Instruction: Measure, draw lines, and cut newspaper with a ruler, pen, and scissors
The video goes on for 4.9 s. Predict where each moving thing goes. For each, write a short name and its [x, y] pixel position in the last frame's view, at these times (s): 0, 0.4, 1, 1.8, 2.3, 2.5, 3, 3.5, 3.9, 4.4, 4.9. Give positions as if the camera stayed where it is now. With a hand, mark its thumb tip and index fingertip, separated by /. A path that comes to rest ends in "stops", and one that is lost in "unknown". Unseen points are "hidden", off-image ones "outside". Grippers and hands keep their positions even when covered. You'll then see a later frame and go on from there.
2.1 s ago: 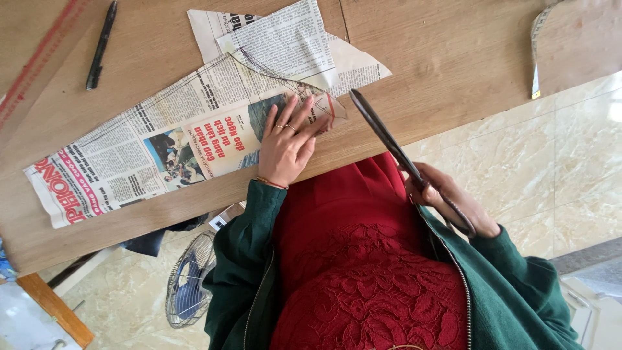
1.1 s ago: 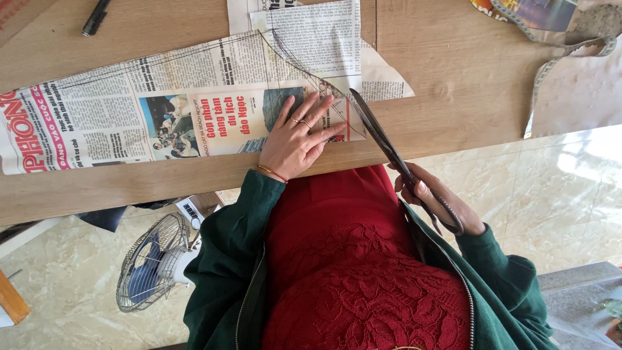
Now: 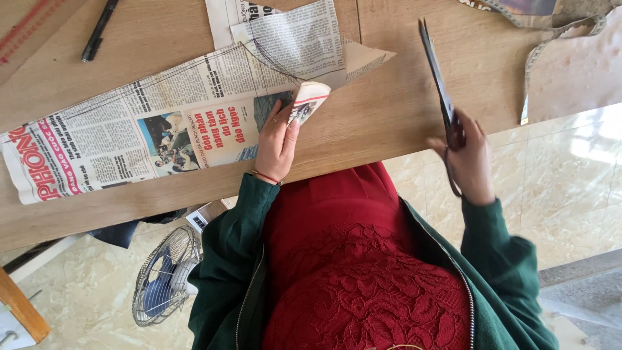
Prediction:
large tailor's scissors: [446, 109] [443, 61] [432, 79] [432, 79] [432, 79] [432, 79] [432, 79] [432, 79] [407, 88] [372, 141] [311, 223]
newspaper sleeve pattern: [199, 124] [191, 131] [159, 160] [117, 150] [116, 149] [97, 161] [21, 141] [86, 92] [106, 104] [102, 104] [122, 104]
left hand: [296, 122]/[299, 103] [265, 116]/[276, 95] [214, 157]/[226, 161] [139, 127]/[102, 101] [140, 130]/[102, 103] [134, 147]/[90, 99] outside [212, 117]/[203, 80] [250, 147]/[241, 107] [269, 183]/[267, 130] [268, 164]/[273, 139]
right hand: [426, 140]/[453, 112] [431, 108]/[460, 60] [297, 88]/[309, 54] [243, 119]/[249, 91] [223, 118]/[232, 110] [196, 158]/[198, 151] [246, 201]/[244, 187] [288, 89]/[294, 74] [381, 130]/[403, 105] [342, 175]/[358, 154] [303, 255]/[292, 229]

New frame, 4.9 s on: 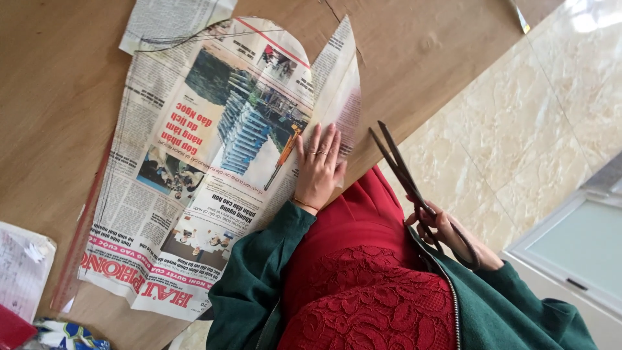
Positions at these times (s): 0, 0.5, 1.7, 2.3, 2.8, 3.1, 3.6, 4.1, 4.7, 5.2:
large tailor's scissors: [413, 190] [381, 169] [279, 120] [359, 22] [365, 26] stops
newspaper sleeve pattern: [207, 168] [188, 176] stops
red tape dispenser with yellow roll: [12, 329] [12, 329] [12, 329] [12, 329] [12, 329] [12, 329] [12, 329] [12, 329] [12, 329] outside
left hand: [343, 159]/[341, 131] [343, 161]/[352, 141] [286, 160]/[275, 140] [329, 170]/[340, 154] [339, 175]/[345, 156] [328, 145]/[325, 130] [313, 107]/[304, 72] [314, 109]/[304, 83] [52, 303]/outside outside
right hand: [439, 212]/[404, 202] [390, 194]/[381, 168] [278, 126]/[284, 137] [368, 59]/[371, 14] [323, 76]/[310, 48] [326, 74]/[313, 45] [327, 75]/[317, 47] [302, 102]/[282, 82] [279, 156]/[260, 141] [219, 185]/[206, 164]

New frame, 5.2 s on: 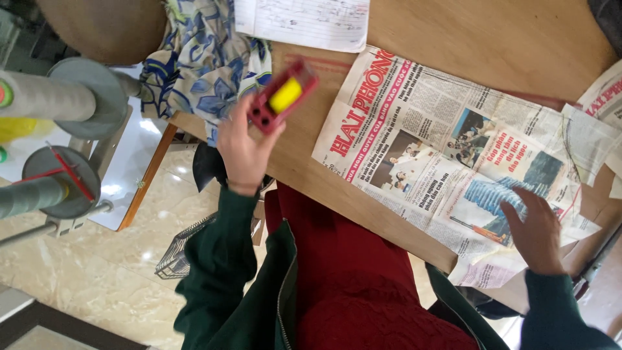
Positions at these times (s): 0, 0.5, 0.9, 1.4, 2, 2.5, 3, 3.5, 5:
red tape dispenser with yellow roll: [284, 96] [276, 123] [276, 121] [275, 118] [295, 124] stops
left hand: [283, 119]/[254, 95] [275, 145]/[251, 120] [273, 144]/[251, 120] [276, 143]/[249, 120] [456, 220]/[469, 202] [549, 242]/[556, 240] [544, 239]/[564, 240] [531, 235]/[567, 240] [357, 168]/[320, 142]
right hand: [499, 203]/[507, 186] [285, 106]/[282, 100] [292, 97]/[299, 97] [324, 117]/[331, 121] [550, 284]/[530, 272] [611, 279]/[592, 263] [599, 262]/[575, 249] [598, 263]/[572, 249] [446, 208]/[431, 191]

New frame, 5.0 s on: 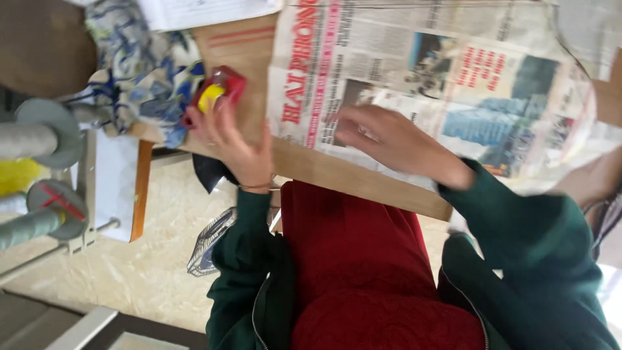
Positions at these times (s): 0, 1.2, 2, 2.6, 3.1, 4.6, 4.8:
newspaper sleeve pattern: [445, 97] [445, 97] [445, 97] [445, 97] [445, 97] [442, 112] [438, 113]
red tape dispenser with yellow roll: [214, 96] [208, 102] [220, 109] stops
left hand: [280, 122]/[232, 105] [219, 107]/[187, 101] [526, 177]/[549, 159] [561, 161]/[579, 140] [567, 157]/[589, 142] [358, 113]/[361, 60] [352, 103]/[354, 81]
right hand: [340, 136]/[332, 123] [243, 72]/[250, 73] outside outside/[603, 139] outside/[616, 136] [502, 155]/[537, 95] [496, 143]/[514, 101]

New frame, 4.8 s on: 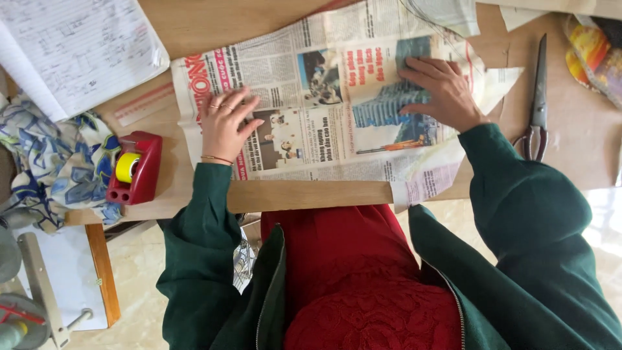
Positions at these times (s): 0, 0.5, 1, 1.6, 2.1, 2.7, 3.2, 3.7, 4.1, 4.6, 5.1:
newspaper sleeve pattern: [342, 103] [379, 51] [365, 137] [308, 77] [321, 112] [347, 111] [345, 134] [352, 122] [347, 116] stops
left hand: [263, 120]/[256, 100] [222, 89]/[226, 93] [265, 177]/[269, 175] [182, 108]/[174, 103] [143, 92]/[143, 94] [221, 161]/[228, 160] [331, 190]/[340, 164] [361, 165]/[376, 139] [382, 172]/[397, 149] stops
right hand: [401, 112]/[398, 71] [518, 56]/[502, 60] [436, 162]/[439, 152] [506, 138]/[516, 119] [506, 133]/[502, 124] [556, 138]/[562, 133] [412, 199]/[429, 185] [403, 186]/[404, 156] [422, 176]/[429, 140] [397, 188]/[415, 152] [438, 173]/[459, 142]

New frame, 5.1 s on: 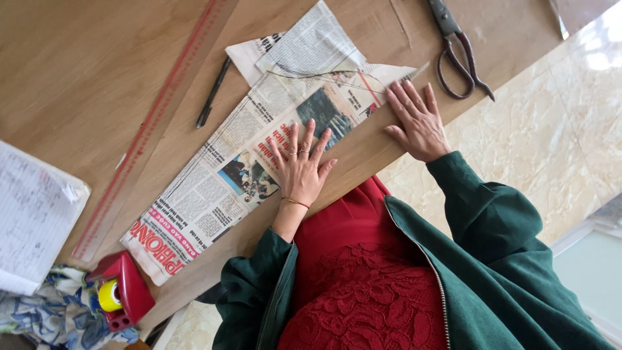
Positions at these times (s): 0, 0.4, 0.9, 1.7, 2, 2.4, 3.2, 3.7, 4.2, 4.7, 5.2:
large tailor's scissors: [448, 26] [448, 26] [448, 26] [448, 26] [448, 26] [374, 73] [380, 193] [351, 178] [393, 129] [375, 174] [353, 181]
left hand: [335, 159]/[330, 129] [271, 189]/[249, 168] [238, 207]/[206, 196] [299, 140]/[282, 112] [286, 145]/[245, 119] [287, 149]/[242, 123] [286, 153]/[289, 134] [283, 150]/[287, 131] [286, 151]/[279, 133] [284, 147]/[274, 126] [287, 138]/[270, 130]
right hand: [383, 131]/[386, 91] [389, 123]/[394, 85] [405, 99]/[415, 60] [333, 146]/[342, 106] [325, 161]/[329, 121] [387, 129]/[388, 88] [408, 219]/[390, 193] [371, 210]/[361, 178] [392, 169]/[399, 129] [394, 203]/[375, 172] [374, 217]/[364, 180]

